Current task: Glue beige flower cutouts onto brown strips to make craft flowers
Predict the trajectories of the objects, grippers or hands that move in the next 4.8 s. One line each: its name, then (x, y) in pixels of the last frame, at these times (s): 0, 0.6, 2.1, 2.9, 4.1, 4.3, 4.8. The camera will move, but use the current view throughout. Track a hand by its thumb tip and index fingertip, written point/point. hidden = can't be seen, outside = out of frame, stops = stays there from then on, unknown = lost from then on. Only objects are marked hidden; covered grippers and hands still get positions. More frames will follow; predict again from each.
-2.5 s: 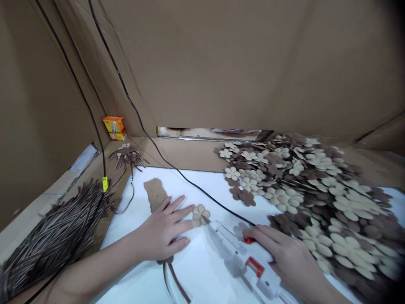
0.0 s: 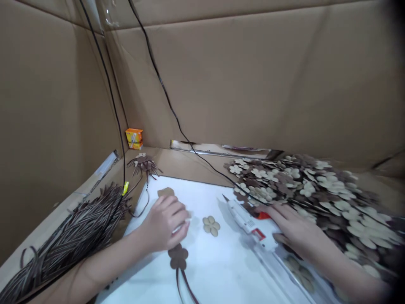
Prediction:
white hot glue gun with orange trigger: (257, 225) (248, 225) (254, 227) stops
thin brown strip: hidden hidden (180, 217) (179, 225) (176, 239) (176, 239) (176, 234)
left hand: (185, 224)/(188, 220) (115, 217)/(115, 217) (174, 217)/(174, 216) (186, 227)/(180, 239) (185, 237)/(184, 244) (185, 239)/(185, 245) (184, 241)/(184, 233)
right hand: (278, 224)/(259, 211) (280, 224)/(253, 209) (175, 210)/(176, 213) (173, 214)/(173, 212) (169, 216)/(172, 221) stops

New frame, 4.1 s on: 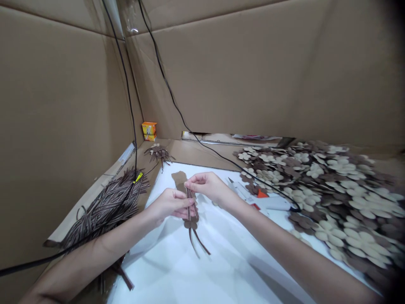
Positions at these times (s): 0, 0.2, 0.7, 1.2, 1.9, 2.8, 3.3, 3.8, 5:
thin brown strip: (190, 201) (190, 202) (190, 198) (194, 195) (204, 205) (210, 201) (211, 202) (209, 201) (206, 200)
left hand: (197, 199)/(197, 207) (197, 200)/(197, 208) (197, 201)/(197, 200) (196, 188)/(198, 193) (214, 199)/(207, 205) (226, 198)/(214, 205) (220, 200)/(212, 205) (221, 198)/(212, 205) (220, 198)/(210, 202)
right hand: (185, 184)/(187, 189) (184, 183)/(188, 191) (185, 184)/(187, 192) (193, 180)/(192, 188) (215, 196)/(214, 200) (226, 199)/(223, 204) stops

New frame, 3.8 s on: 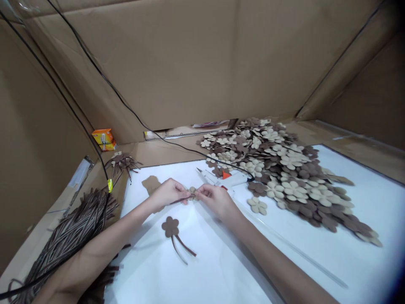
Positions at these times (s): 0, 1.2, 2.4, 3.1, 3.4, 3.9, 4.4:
right hand: (197, 193)/(196, 197) (196, 192)/(196, 195) (197, 191)/(197, 194) (196, 189)/(198, 191) (196, 188)/(198, 191) (206, 199)/(195, 187) (208, 201)/(194, 190)

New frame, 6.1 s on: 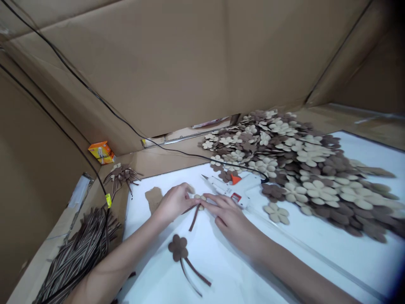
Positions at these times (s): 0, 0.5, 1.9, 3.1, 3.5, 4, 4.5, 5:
beige flower cutout: (199, 201) (201, 204) (212, 206) (216, 208) (219, 209) (218, 203) (219, 203) (220, 206)
thin brown strip: (196, 213) (192, 214) (201, 227) (208, 226) (211, 228) (216, 221) (217, 224) (228, 223)
left hand: (200, 200)/(194, 196) (199, 204)/(196, 203) (214, 210)/(211, 212) (218, 212)/(213, 211) (218, 214)/(214, 216) (225, 207)/(215, 210) (227, 203)/(217, 207) (224, 212)/(221, 215)
right hand: (222, 217)/(199, 200) (212, 206)/(204, 194) (218, 208)/(217, 188) (220, 209)/(219, 187) (223, 210)/(221, 188) (224, 203)/(228, 185) (225, 202)/(226, 185) (225, 198)/(227, 182)

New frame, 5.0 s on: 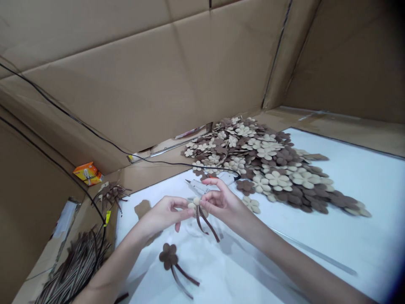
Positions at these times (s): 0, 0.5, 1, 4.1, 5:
beige flower cutout: (197, 206) (197, 210) (188, 199) (178, 196) (169, 190)
thin brown strip: (204, 220) (208, 226) (198, 209) (190, 209) (180, 192)
left hand: (198, 211)/(200, 215) (202, 211)/(198, 217) (190, 197)/(185, 205) (179, 199)/(177, 197) (172, 187)/(169, 196)
right hand: (200, 198)/(202, 184) (198, 203)/(198, 188) (228, 171)/(228, 183) (211, 211)/(205, 195) (174, 191)/(174, 198)

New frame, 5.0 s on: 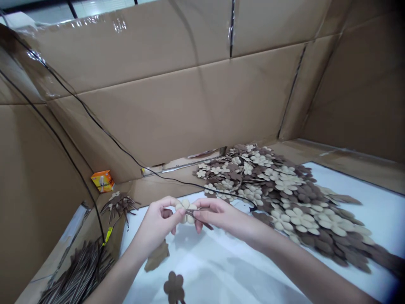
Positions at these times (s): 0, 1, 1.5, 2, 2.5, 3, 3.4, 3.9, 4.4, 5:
beige flower cutout: (185, 211) (166, 202) (166, 200) (168, 209) (174, 215) (186, 217) (187, 219) (188, 218) (184, 216) (180, 205)
thin brown strip: (196, 215) (179, 212) (177, 211) (178, 217) (182, 222) (192, 233) (199, 237) (201, 235) (195, 223) (187, 212)
left hand: (188, 209)/(183, 217) (168, 200)/(163, 207) (167, 197)/(162, 205) (171, 206)/(166, 213) (177, 211)/(172, 217) (186, 217)/(182, 221) (187, 224)/(184, 225) (184, 210)/(186, 220) (187, 211)/(180, 219) (179, 203)/(175, 212)
right hand: (191, 214)/(190, 220) (187, 217)/(183, 217) (182, 227)/(182, 222) (198, 200)/(192, 195) (190, 229)/(196, 237) (184, 221)/(193, 227) (185, 227)/(195, 230) (186, 222)/(193, 227) (188, 205)/(189, 222) (193, 200)/(187, 204)

